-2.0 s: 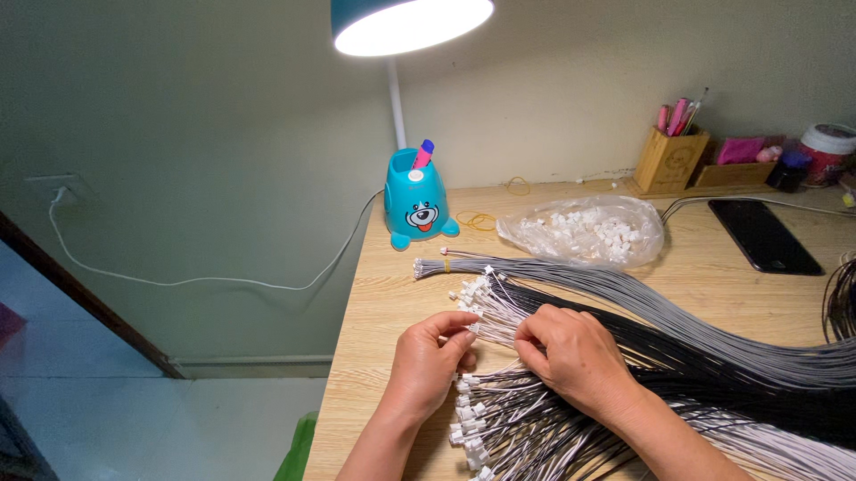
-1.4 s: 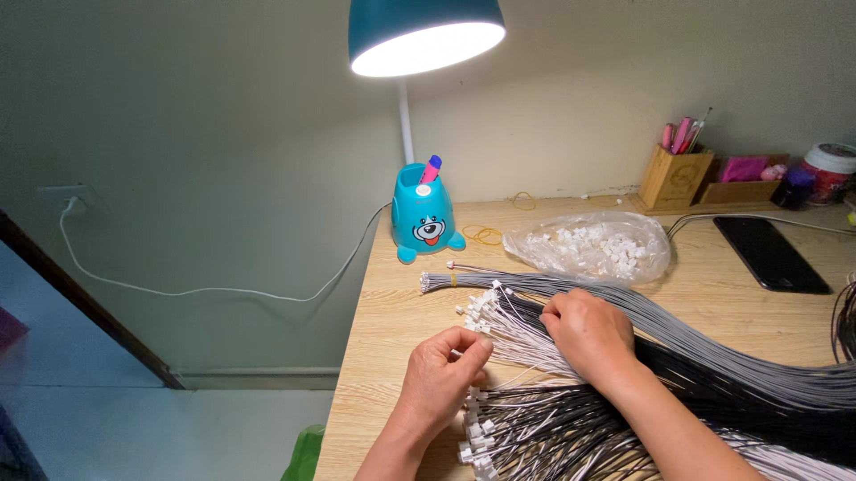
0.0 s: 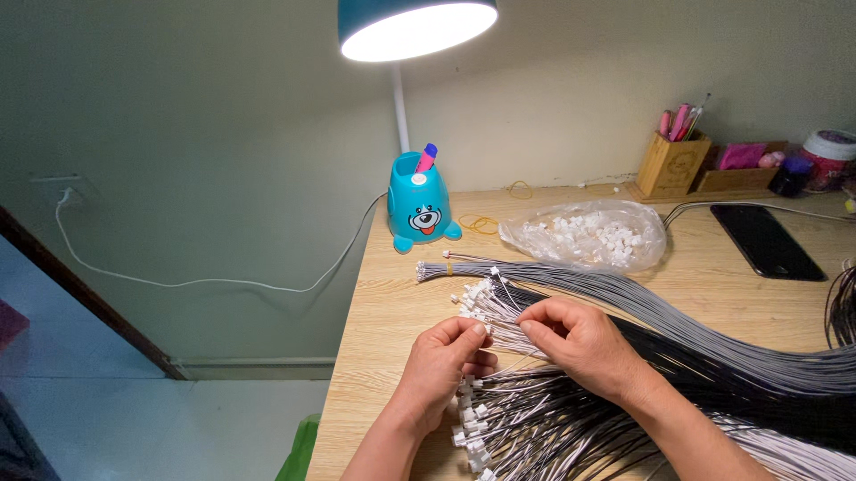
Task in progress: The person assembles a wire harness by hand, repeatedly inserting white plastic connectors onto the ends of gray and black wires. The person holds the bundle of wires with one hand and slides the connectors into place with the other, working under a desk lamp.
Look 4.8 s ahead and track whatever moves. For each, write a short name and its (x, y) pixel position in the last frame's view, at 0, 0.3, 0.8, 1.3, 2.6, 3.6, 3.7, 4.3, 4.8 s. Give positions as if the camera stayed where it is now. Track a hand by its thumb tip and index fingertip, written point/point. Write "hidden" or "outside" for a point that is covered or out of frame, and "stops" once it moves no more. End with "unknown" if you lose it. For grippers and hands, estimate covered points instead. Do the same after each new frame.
right hand: (524, 325)/(521, 332) (519, 330)/(520, 338) (518, 337)/(521, 343) (518, 335)/(522, 346) (521, 340)/(524, 348) (518, 335)/(523, 350) (518, 336)/(524, 350) (519, 342)/(523, 354) (511, 338)/(514, 345)

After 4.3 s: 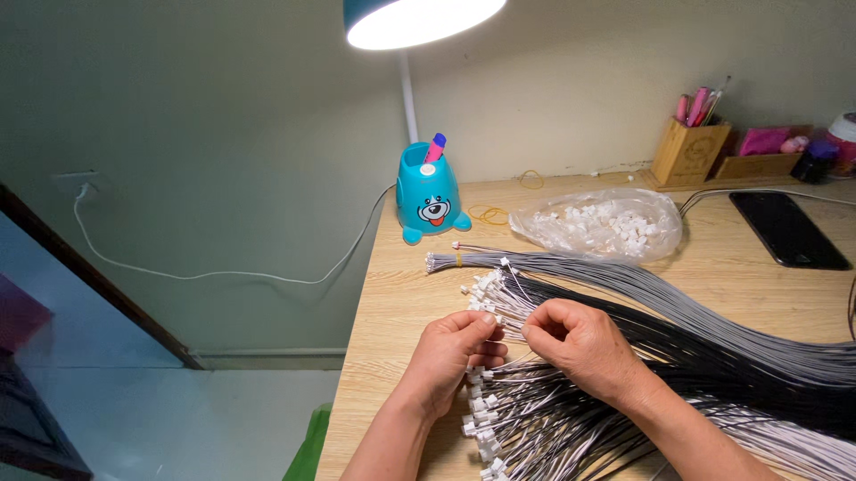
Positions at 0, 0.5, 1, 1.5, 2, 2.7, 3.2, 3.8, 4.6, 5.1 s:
white wire with connector: (499, 319) (502, 320) (496, 321) (495, 322) (494, 323) (484, 359) (485, 345) hidden hidden hidden
black wire: (520, 325) (517, 322) (509, 326) (503, 328) (501, 328) (503, 360) (505, 350) hidden hidden hidden
white wire with connector: hidden hidden hidden hidden hidden (467, 314) (464, 325) (487, 303) (488, 309) (486, 311)
black wire: hidden hidden hidden hidden hidden hidden (542, 279) (543, 282) (520, 309) (515, 314)
left hand: (495, 319)/(500, 327) (497, 319)/(502, 328) (494, 317)/(495, 327) (494, 321)/(501, 325) (495, 319)/(502, 326) (468, 323)/(471, 307) (466, 331)/(454, 331) (491, 305)/(477, 313) (480, 306)/(485, 303) (480, 309)/(482, 307)
right hand: (530, 331)/(534, 344) (522, 327)/(525, 334) (521, 329)/(522, 339) (517, 328)/(528, 341) (516, 328)/(521, 339) (518, 351)/(517, 344) (549, 287)/(545, 288) (549, 284)/(554, 289) (530, 316)/(524, 315) (526, 320)/(524, 319)

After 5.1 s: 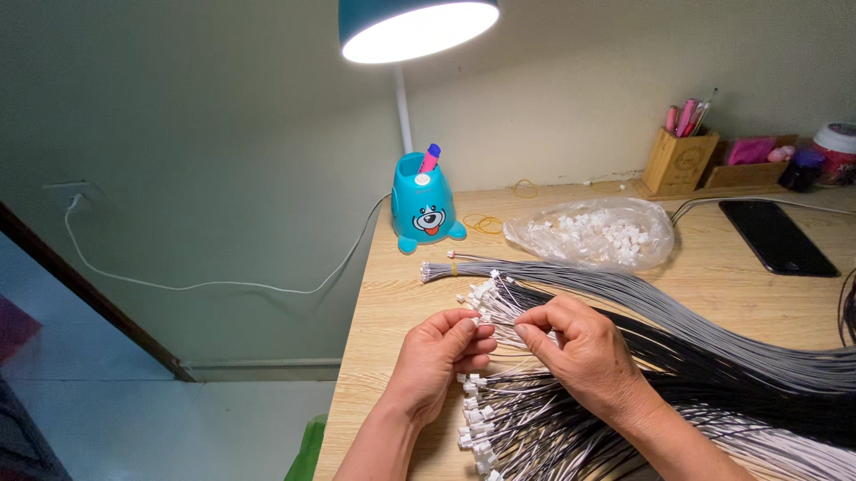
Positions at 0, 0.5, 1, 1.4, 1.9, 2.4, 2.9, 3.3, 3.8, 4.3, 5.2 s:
white wire with connector: (480, 321) (483, 326) (485, 325) (484, 326) (485, 327) (486, 329) (490, 331) (494, 335) (485, 356) stops
black wire: (510, 323) (510, 330) (511, 330) (514, 330) (513, 331) (514, 333) (511, 336) (507, 338) (500, 358) stops
left hand: (475, 319)/(476, 317) (479, 323)/(485, 322) (480, 324)/(485, 323) (481, 325)/(488, 324) (481, 326)/(488, 324) (483, 327)/(489, 324) (487, 332)/(490, 328) (491, 336)/(494, 332) (473, 331)/(482, 326) (469, 347)/(470, 338) (470, 329)/(466, 331)
right hand: (520, 329)/(518, 329) (522, 336)/(518, 341) (524, 336)/(519, 341) (528, 335)/(523, 343) (527, 338)/(524, 349) (528, 339)/(527, 350) (521, 341)/(524, 353) (519, 342)/(516, 352) (502, 366)/(508, 372) (511, 363)/(501, 355) (513, 364)/(514, 365)

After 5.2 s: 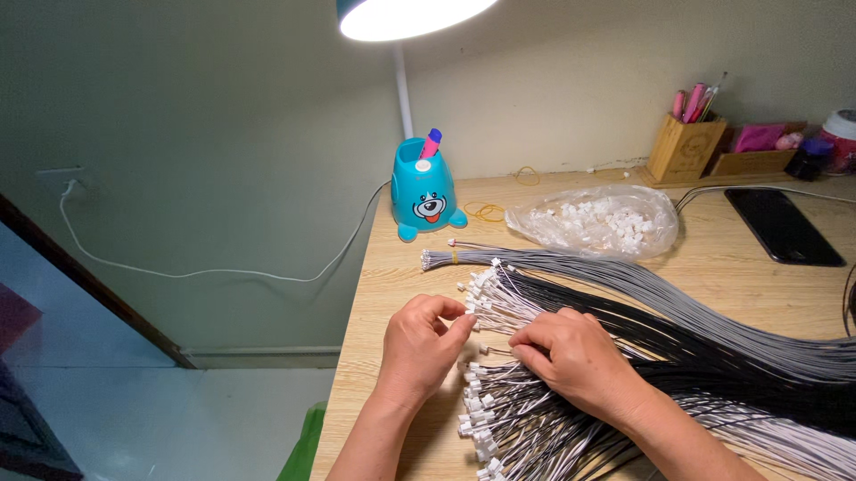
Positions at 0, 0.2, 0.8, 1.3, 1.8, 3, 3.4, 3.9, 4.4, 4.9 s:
white wire with connector: (471, 313) (478, 312) (488, 302) (487, 302) (486, 306) (488, 311) (490, 312) (492, 313) (494, 317) (498, 327)
black wire: hidden hidden (535, 291) (558, 273) (553, 269) (514, 316) (515, 318) (515, 320) (509, 323) (507, 332)
left hand: (472, 317)/(467, 318) (481, 318)/(478, 321) (484, 305)/(482, 304) (482, 308)/(482, 301) (481, 307)/(485, 302) (484, 310)/(488, 306) (485, 310)/(488, 306) (486, 311)/(490, 308) (490, 317)/(491, 313) (492, 327)/(491, 324)
right hand: (515, 352)/(516, 353) (515, 351)/(513, 353) (540, 292)/(542, 301) (571, 274)/(572, 288) (566, 273)/(559, 270) (521, 321)/(524, 332) (525, 325)/(527, 330) (528, 327)/(526, 332) (520, 331)/(518, 337) (517, 338)/(514, 344)

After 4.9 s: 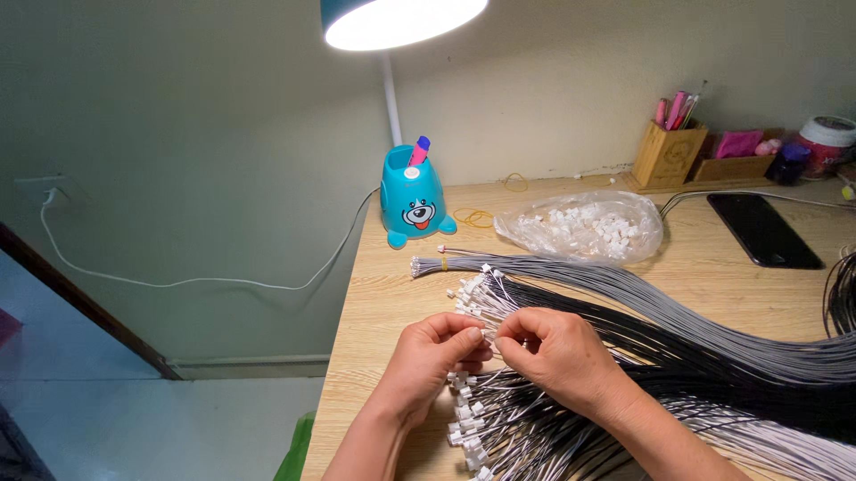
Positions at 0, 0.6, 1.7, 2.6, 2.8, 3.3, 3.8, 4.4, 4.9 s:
white wire with connector: (487, 334) (471, 368) hidden hidden hidden hidden hidden hidden hidden
black wire: (496, 338) (490, 370) hidden hidden hidden hidden hidden hidden hidden
white wire with connector: hidden hidden (469, 318) (484, 321) (485, 325) stops
black wire: hidden hidden (541, 288) (510, 301) (503, 321) (503, 322) (503, 328) stops
left hand: (481, 334)/(480, 331) (462, 341)/(463, 329) (469, 325)/(466, 311) (483, 323)/(484, 316) (482, 327)/(485, 317) (483, 328)/(485, 320) stops
right hand: (505, 344)/(503, 350) (512, 368)/(494, 371) (552, 291)/(554, 297) (524, 305)/(515, 308) (510, 325)/(512, 334) (511, 326)/(509, 329) (511, 332)/(512, 338) stops

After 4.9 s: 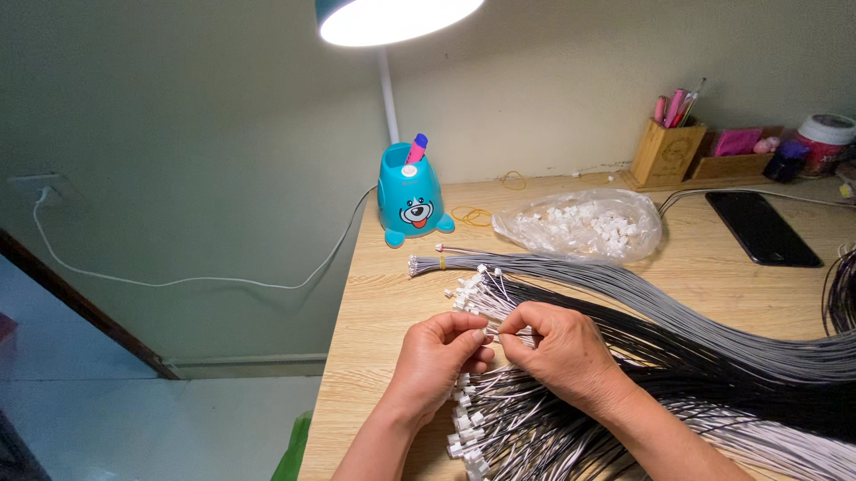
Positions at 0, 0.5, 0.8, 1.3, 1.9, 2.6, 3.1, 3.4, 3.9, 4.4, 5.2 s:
white wire with connector: hidden hidden (449, 323) (459, 315) (470, 310) (478, 317) (471, 313) (470, 312) (471, 315) (472, 314) (481, 326)
black wire: hidden hidden hidden (535, 291) (548, 286) (524, 282) (491, 314) (492, 324) (490, 326) (491, 327) (488, 333)
left hand: (484, 333)/(487, 325) (474, 339)/(477, 322) (444, 331)/(445, 319) (459, 320)/(457, 327) (463, 311)/(469, 311) (473, 320)/(480, 313) (469, 314)/(476, 316) (464, 313)/(466, 308) (465, 311)/(468, 314) (467, 312)/(471, 319) (478, 323)/(478, 326)
right hand: (511, 341)/(509, 344) (496, 356)/(498, 355) (501, 344)/(488, 328) (544, 294)/(539, 291) (558, 288)/(562, 292) (534, 289)/(528, 282) (502, 321)/(496, 313) (503, 332)/(498, 332) (498, 332)/(497, 336) (503, 333)/(501, 338) (497, 337)/(494, 344)

